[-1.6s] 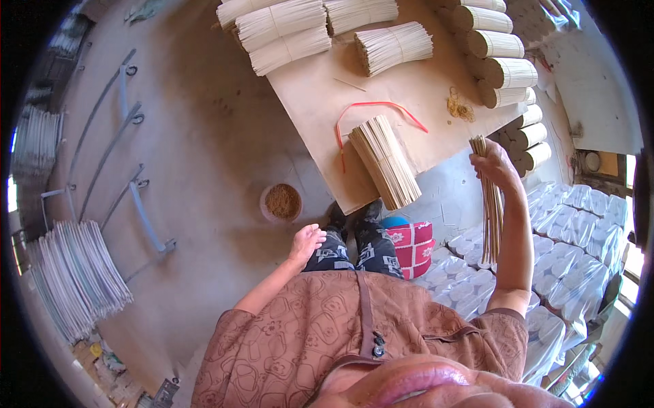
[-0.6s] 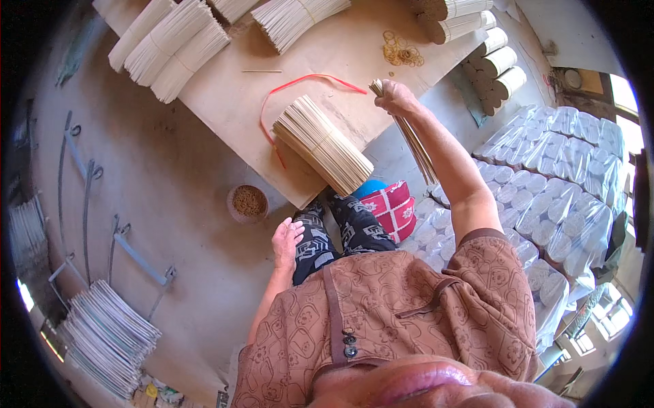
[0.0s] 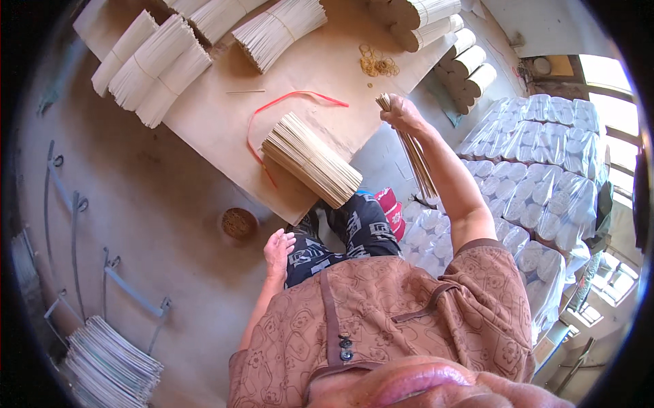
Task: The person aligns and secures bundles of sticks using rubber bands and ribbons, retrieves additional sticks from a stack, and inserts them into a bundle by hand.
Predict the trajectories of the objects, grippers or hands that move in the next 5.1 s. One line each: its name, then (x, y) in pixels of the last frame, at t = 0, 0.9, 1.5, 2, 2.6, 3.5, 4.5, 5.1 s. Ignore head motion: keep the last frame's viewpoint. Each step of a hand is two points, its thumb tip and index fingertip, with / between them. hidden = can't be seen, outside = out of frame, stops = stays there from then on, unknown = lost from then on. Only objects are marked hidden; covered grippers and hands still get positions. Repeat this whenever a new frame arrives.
handful of loose sticks: (411, 148) (386, 78) (386, 94) (386, 94) (386, 94) (386, 94) (386, 94) (388, 89)
left hand: (284, 234)/(285, 229) (349, 262)/(335, 250) (332, 270)/(330, 269) (342, 271)/(346, 271) (365, 231)/(365, 235) (360, 230)/(362, 228) (273, 195)/(270, 184) (282, 195)/(280, 184)
right hand: (384, 115)/(388, 109) (361, 59)/(367, 49) (409, 212)/(410, 202) (411, 224)/(414, 227) (377, 237)/(376, 233) (376, 181)/(375, 178) (403, 68)/(411, 67) (393, 78)/(401, 75)

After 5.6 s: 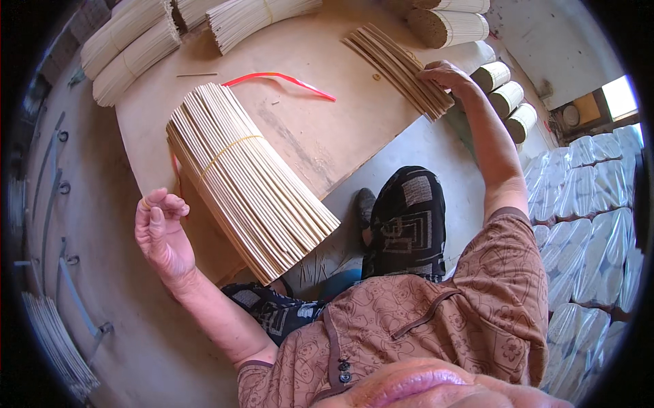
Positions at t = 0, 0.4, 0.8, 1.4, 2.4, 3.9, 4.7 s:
large banded bundle of sticks: (246, 178) (246, 178) (246, 178) (246, 178) (246, 178) (243, 183) (241, 191)
thin bunch of sticks: hidden (413, 56) (414, 48) (413, 50) (413, 63) (330, 212) (315, 225)
yellow rubber band: (146, 202) (148, 202) (143, 205) (140, 215) (142, 211) hidden hidden
left hand: (152, 212)/(160, 192) (155, 213)/(161, 190) (154, 214)/(160, 191) (152, 225)/(155, 199) (154, 220)/(158, 194) (208, 160)/(202, 155) (200, 155)/(197, 160)
right hand: (418, 76)/(423, 81) (419, 67)/(425, 75) (418, 63)/(427, 70) (418, 71)/(426, 75) (378, 77)/(378, 85) (334, 232)/(360, 239) (313, 235)/(343, 247)

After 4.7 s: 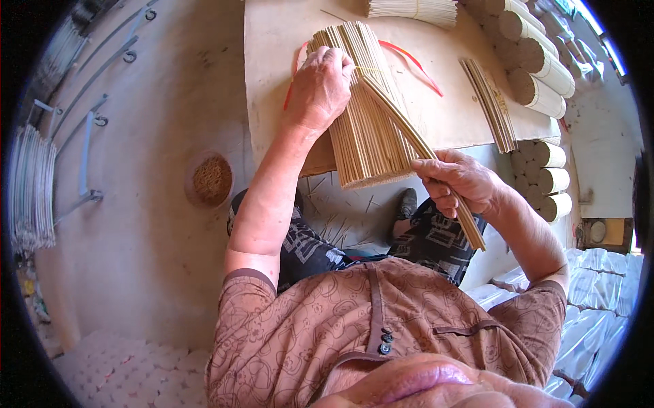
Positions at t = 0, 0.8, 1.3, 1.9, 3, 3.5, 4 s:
large banded bundle of sticks: (366, 107) (367, 109) (368, 112) (376, 126) (362, 99) (366, 101) (370, 107)
thin bunch of sticks: (424, 153) (394, 156) (388, 128) (387, 119) hidden hidden hidden
left hand: (351, 63)/(343, 66) (359, 68)/(350, 66) (360, 67)/(350, 69) (357, 66)/(350, 67) (339, 73)/(323, 66) (353, 82)/(324, 75) (340, 79)/(325, 69)
right hand: (418, 160)/(435, 181) (403, 205)/(394, 226) (411, 155)/(374, 197) (388, 206)/(369, 183) (357, 131)/(360, 70) unknown

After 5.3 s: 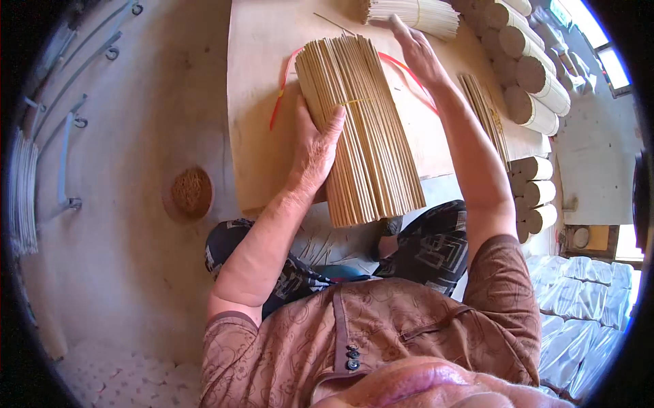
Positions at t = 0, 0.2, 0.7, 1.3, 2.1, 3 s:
large banded bundle of sticks: (360, 128) (363, 128) (363, 132) (349, 140) (370, 141) (387, 171)
left hand: (342, 107)/(307, 90) (349, 112)/(309, 97) (348, 112)/(313, 96) (301, 94)/(292, 89) (331, 99)/(320, 85) (342, 156)/(417, 147)
right hand: (396, 20)/(378, 19) (370, 6)/(345, 24) (372, 12)/(353, 27) (398, 83)/(376, 73) (389, 96)/(393, 74) (397, 189)/(379, 193)

